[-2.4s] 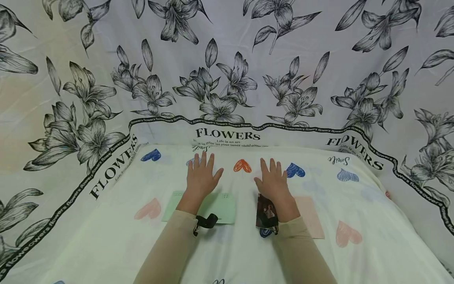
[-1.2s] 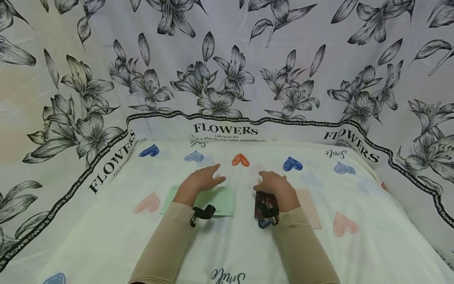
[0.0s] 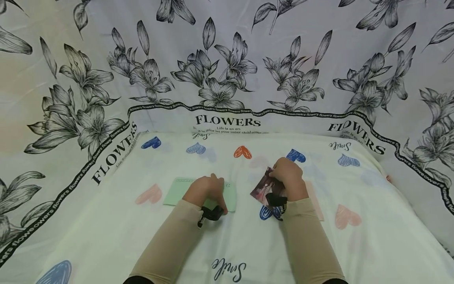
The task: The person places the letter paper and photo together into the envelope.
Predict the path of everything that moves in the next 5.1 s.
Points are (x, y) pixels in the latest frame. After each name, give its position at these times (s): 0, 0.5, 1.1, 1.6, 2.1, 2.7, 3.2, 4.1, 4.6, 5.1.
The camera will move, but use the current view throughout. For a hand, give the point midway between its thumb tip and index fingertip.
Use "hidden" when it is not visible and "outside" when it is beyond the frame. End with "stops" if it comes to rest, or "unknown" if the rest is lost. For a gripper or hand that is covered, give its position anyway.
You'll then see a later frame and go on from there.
light green envelope: (200, 194) (205, 182) (205, 167) (210, 161) (216, 162) (217, 162) (209, 159) (209, 162) stops
dark glossy photo: (270, 190) (261, 169) (256, 158) (250, 156) (254, 154) (242, 156) (237, 153) (238, 156) (237, 154) hidden
left hand: (219, 199) (221, 178) (221, 166) (223, 158) (227, 160) (229, 159) (225, 156) (225, 159) stops
right hand: (267, 175) (270, 161) (267, 150) (263, 150) (264, 144) (247, 144) (244, 150) (240, 153) (239, 154) (236, 154)

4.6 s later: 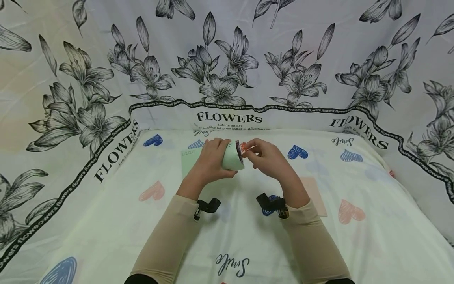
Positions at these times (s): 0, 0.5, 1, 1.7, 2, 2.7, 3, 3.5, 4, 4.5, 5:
pink folded letter paper: (312, 195) (312, 195) (312, 195) (312, 195) (312, 195) (273, 156) (259, 144) (252, 144) (254, 144) (258, 148) (259, 148)
left hand: (229, 157) (230, 156) (236, 159) (229, 161) (225, 158) (222, 158) (222, 154) (220, 149) (221, 149) (222, 148) (226, 152)
right hand: (240, 151) (238, 151) (232, 155) (282, 162) (295, 182) (284, 143) (270, 133) (261, 134) stops

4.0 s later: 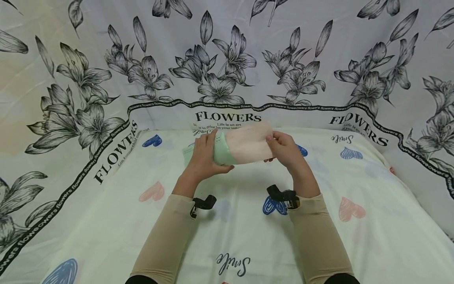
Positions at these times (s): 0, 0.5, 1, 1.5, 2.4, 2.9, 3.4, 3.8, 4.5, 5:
pink folded letter paper: (249, 143) (253, 146) (253, 147) (256, 134) (242, 142) (243, 144) (237, 149) (236, 148) (240, 150) (244, 150)
right hand: (261, 134) (264, 134) (261, 133) (265, 126) (250, 135) (255, 136) (247, 145) (243, 148) (241, 152) (244, 143)

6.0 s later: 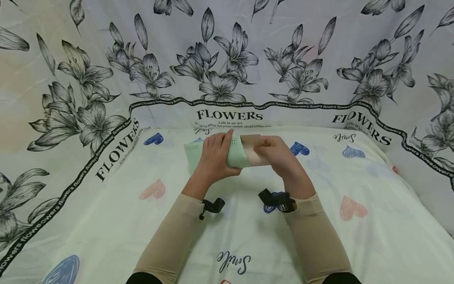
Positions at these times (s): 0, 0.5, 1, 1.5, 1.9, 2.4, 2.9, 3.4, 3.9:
light green envelope: (216, 155) (219, 155) (221, 152) (222, 153) (215, 152) (220, 153) (222, 155) (223, 155) (226, 158)
pink folded letter paper: (250, 152) (247, 145) (254, 146) (251, 143) hidden hidden hidden hidden hidden
right hand: (246, 148) (237, 149) (248, 143) (240, 144) (245, 139) (244, 135) (248, 132) (242, 136) (240, 135)

